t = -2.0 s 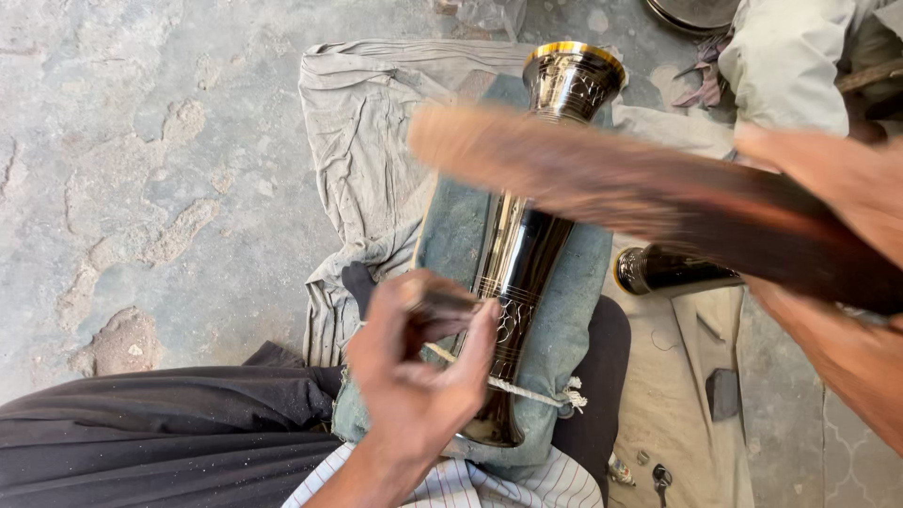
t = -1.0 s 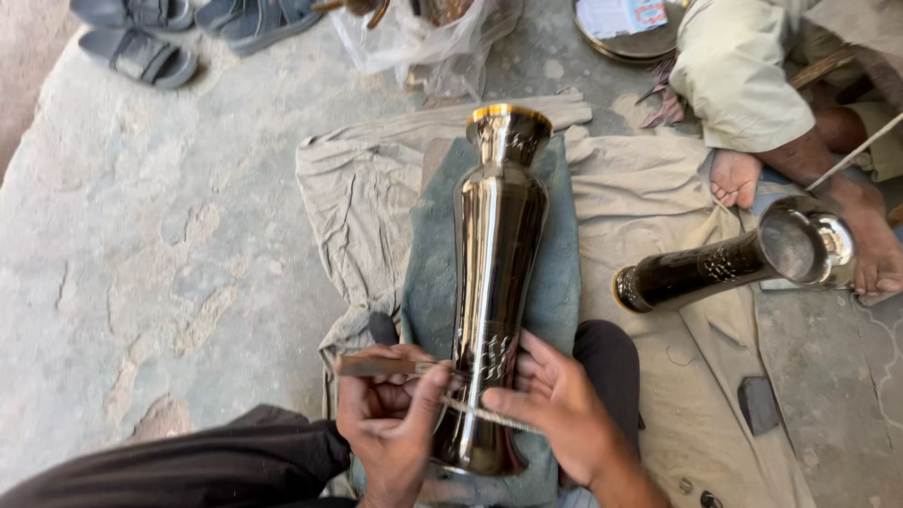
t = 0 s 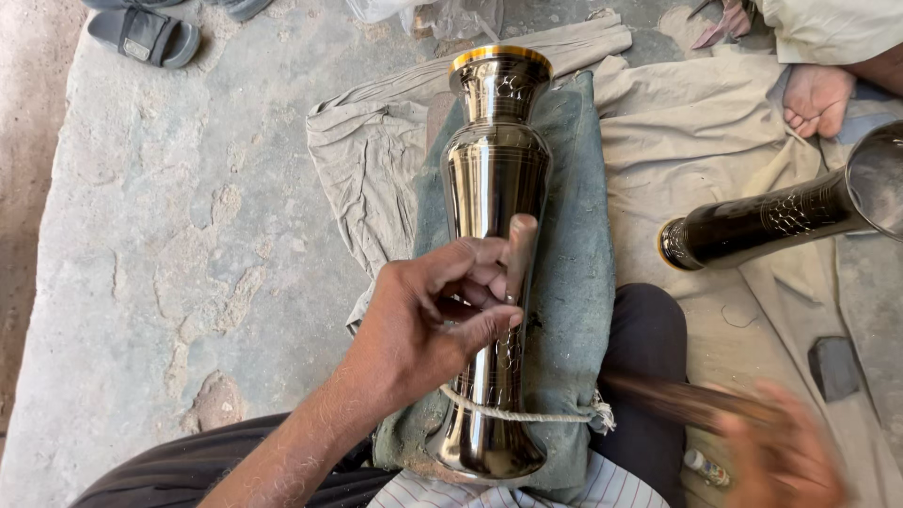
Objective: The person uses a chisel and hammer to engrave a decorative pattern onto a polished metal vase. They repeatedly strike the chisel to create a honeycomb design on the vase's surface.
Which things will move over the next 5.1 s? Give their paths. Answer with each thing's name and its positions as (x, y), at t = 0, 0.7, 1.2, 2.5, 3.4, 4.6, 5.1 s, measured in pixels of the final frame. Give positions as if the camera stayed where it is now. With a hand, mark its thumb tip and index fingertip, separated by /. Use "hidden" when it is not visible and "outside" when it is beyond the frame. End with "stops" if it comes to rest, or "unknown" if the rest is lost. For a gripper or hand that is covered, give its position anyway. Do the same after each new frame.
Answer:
small metal chisel: (518, 260) (576, 292) (594, 308) (578, 288) (569, 287) (534, 283) (551, 275)
dark wooden hammering stick: (698, 406) (689, 356) (741, 387) (804, 340) (783, 388) (751, 372) (834, 314)
left hand: (512, 321)/(517, 273) (535, 320)/(571, 275) (559, 305)/(606, 279) (530, 320)/(565, 271) (518, 308)/(566, 268) (515, 321)/(516, 298) (512, 319)/(544, 272)
right hand: (729, 418)/(764, 393) (656, 390)/(673, 358) (660, 425)/(676, 418) (723, 393)/(742, 374) (692, 436)/(707, 405) (666, 440)/(696, 396) (744, 377)/(775, 329)

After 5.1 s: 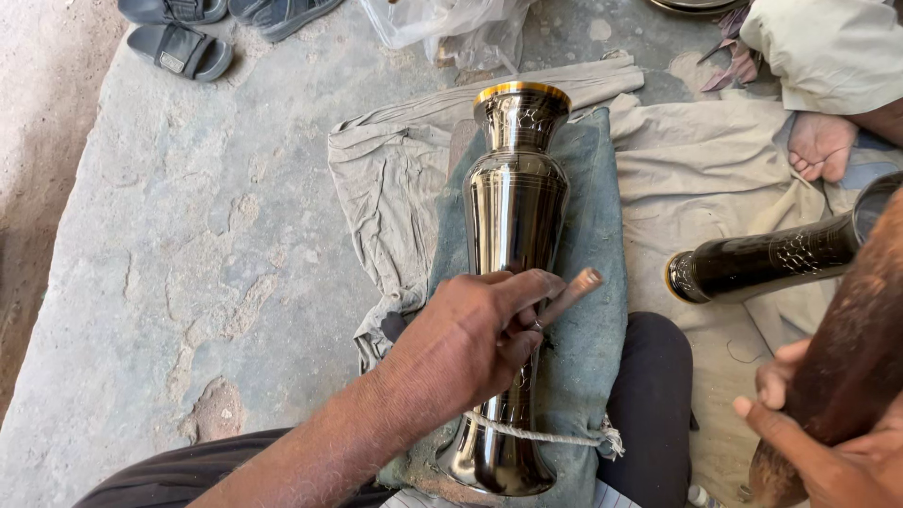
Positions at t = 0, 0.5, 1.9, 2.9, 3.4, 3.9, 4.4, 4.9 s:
small metal chisel: (567, 298) (573, 304) (576, 323) (503, 308) (564, 307) (592, 334) (599, 390) (567, 335)
dark wooden hammering stick: (840, 353) (723, 287) (851, 400) (712, 121) (839, 245) (740, 344) (823, 488) (809, 363)
left hand: (528, 338)/(561, 294) (535, 345)/(565, 293) (523, 370)/(563, 310) (524, 347)/(503, 279) (523, 352)/(556, 296) (536, 348)/(583, 307) (571, 358)/(611, 366) (519, 371)/(559, 322)
right hand: (750, 411)/(781, 365) (738, 359)/(740, 307) (782, 396)/(795, 375) (768, 265)/(758, 218) (769, 338)/(795, 297) (748, 418)/(760, 366) (703, 467)/(727, 457) (744, 401)/(762, 392)

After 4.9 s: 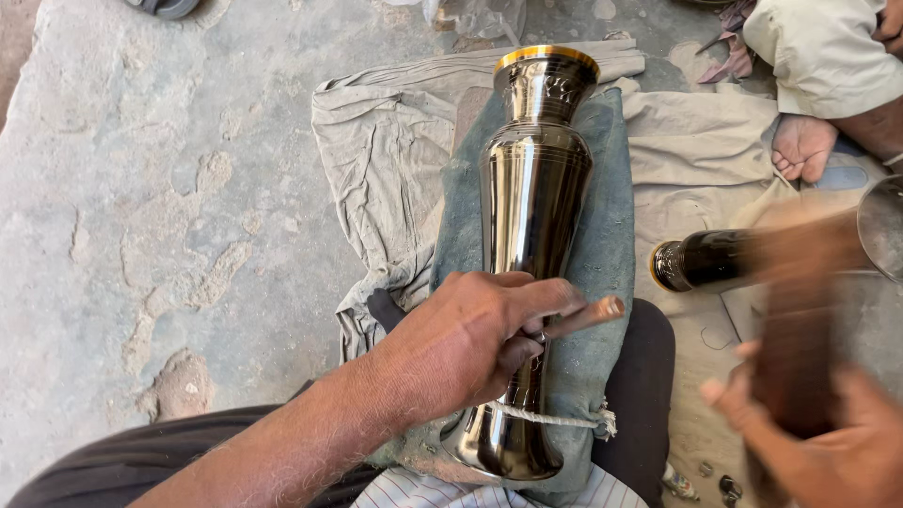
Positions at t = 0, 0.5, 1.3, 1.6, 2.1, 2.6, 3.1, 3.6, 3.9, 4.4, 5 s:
small metal chisel: (583, 319) (519, 298) (526, 298) (567, 291) (591, 309) (609, 358) (615, 397) (591, 335) (563, 299) (565, 309) (511, 307)
dark wooden hammering stick: (793, 353) (667, 188) (694, 122) (835, 353) (814, 277) (772, 406) outside (806, 435) (825, 364) (734, 216) (681, 253)
left hand: (529, 354)/(576, 306) (523, 352)/(522, 276) (532, 352)/(528, 281) (543, 348)/(558, 281) (548, 353)/(584, 294) (545, 359)/(609, 336) (573, 367)/(633, 375) (545, 350)/(583, 328) (524, 354)/(550, 300) (532, 353)/(557, 302) (520, 351)/(511, 301)
right hand: (729, 387)/(746, 379) (683, 244)/(671, 156) (716, 198)/(724, 148) (744, 268)/(767, 231) (738, 361)/(750, 328) (705, 434)/(721, 430) (703, 483)/(742, 473) (696, 464)/(723, 454) (736, 399)/(774, 376) (719, 324)/(735, 297) (736, 251)/(727, 226)

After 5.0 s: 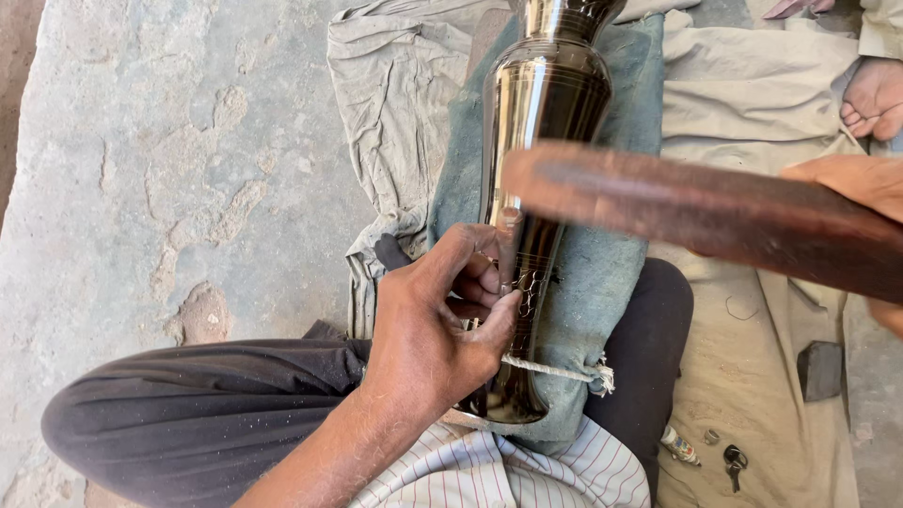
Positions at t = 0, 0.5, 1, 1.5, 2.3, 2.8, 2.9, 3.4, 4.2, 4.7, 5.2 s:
small metal chisel: (508, 251) (524, 248) (575, 255) (606, 290) (509, 251) (509, 251) (515, 256) (518, 251) (595, 295) (584, 288) (524, 247)
dark wooden hammering stick: (713, 212) (867, 151) (714, 249) (702, 336) (781, 208) (780, 121) (699, 249) (702, 236) (785, 358) outside (819, 114)
left hand: (515, 298)/(508, 244) (525, 302)/(521, 244) (534, 306)/(560, 254) (536, 306)/(588, 273) (517, 301)/(516, 230) (515, 298)/(508, 229) (517, 297)/(515, 234) (511, 299)/(512, 253) (533, 309)/(595, 279) (529, 316)/(582, 270) (516, 308)/(516, 249)
right hand: (776, 211)/(771, 183) (759, 243)/(778, 213) (744, 333)/(755, 305) (673, 407)/(694, 378) (753, 320)/(769, 270) (779, 253)/(761, 178) (765, 271)/(737, 199) (770, 290)/(770, 203) (735, 399)/(762, 366) (782, 360)/(811, 319) (801, 236)/(792, 181)

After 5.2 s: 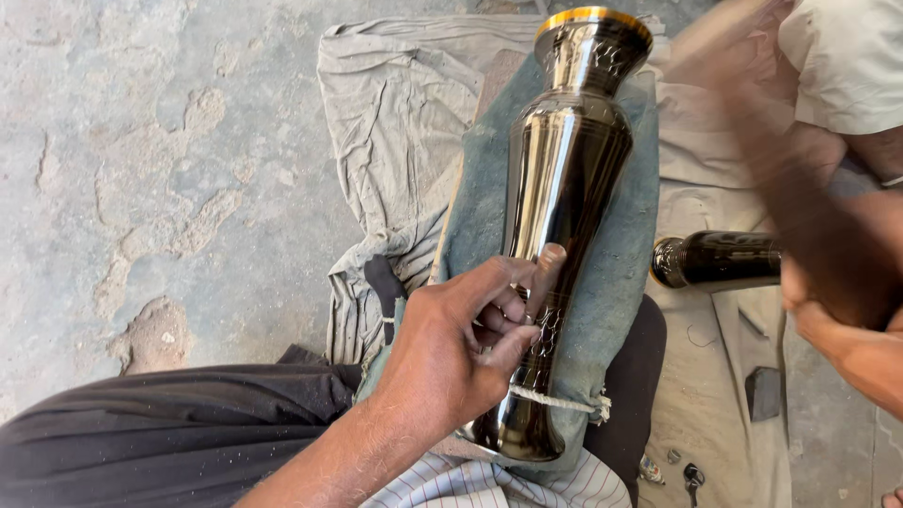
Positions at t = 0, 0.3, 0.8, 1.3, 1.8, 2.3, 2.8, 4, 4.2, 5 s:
polished dark metal vase with gold rim: (556, 236) (556, 236) (556, 236) (556, 236) (556, 236) (555, 245) (576, 256) (547, 232) stops
small metal chisel: (542, 282) (518, 290) (529, 285) (585, 300) (415, 300) (428, 301) (431, 293) (491, 261) (591, 274) (630, 295)
dark wooden hammering stick: (790, 176) (688, 242) (797, 150) (859, 314) (608, 410) hidden hidden (575, 435) (577, 436) (652, 379)
left hand: (532, 342)/(535, 285) (528, 333)/(520, 279) (534, 333)/(532, 269) (541, 336)/(578, 290) (454, 335)/(429, 307) (476, 315)/(451, 301) (465, 306)/(447, 293) (508, 305)/(507, 281) (557, 319)/(595, 266) (591, 290)/(639, 275)
right hand: (773, 280)/(767, 232) (773, 263)/(737, 202) (773, 272)/(738, 214) (766, 322)/(795, 273) (598, 458)/(622, 420) (547, 431)/(552, 403) (541, 427)/(543, 404) (566, 353)/(564, 330) (543, 342)/(544, 312) (604, 407)/(617, 388)

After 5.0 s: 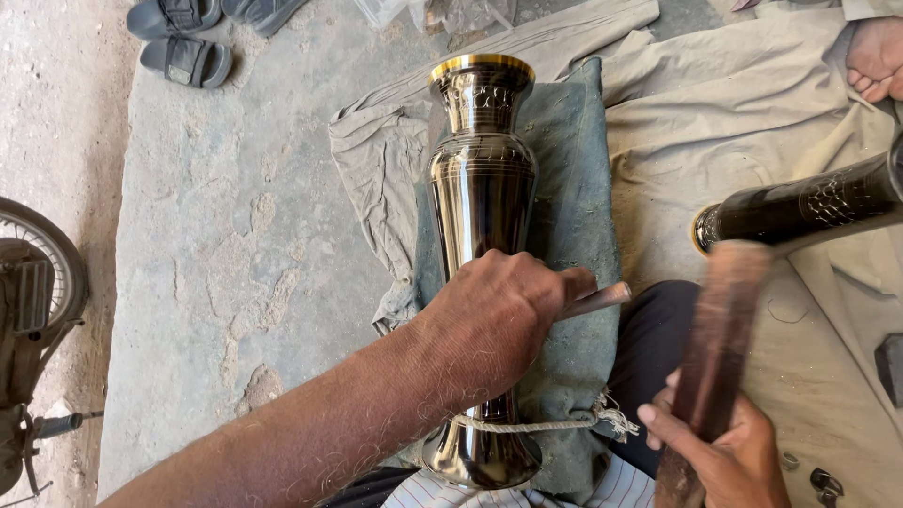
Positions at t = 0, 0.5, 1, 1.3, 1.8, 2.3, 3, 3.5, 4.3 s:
small metal chisel: (591, 302) (562, 284) (602, 310) (610, 346) (581, 304) (584, 321) (482, 292) (422, 303) (508, 278)
dark wooden hammering stick: (710, 374) (805, 247) (806, 338) (708, 399) (778, 412) (712, 353) (588, 195) (746, 142) (876, 260)
left hand: (546, 306)/(600, 279) (524, 337)/(548, 276) (540, 317)/(583, 288) (576, 326)/(624, 322) (524, 328)/(580, 280) (544, 305)/(595, 296) (496, 326)/(478, 279) (456, 317)/(413, 269) (500, 328)/(507, 277)
right hand: (657, 414)/(672, 390) (719, 337)/(734, 310) (698, 401)/(718, 393) (675, 465)/(692, 444) (698, 456)/(727, 418) (699, 416)/(710, 377) (708, 263)/(666, 186) (745, 277)/(776, 223) (743, 350)/(775, 333)

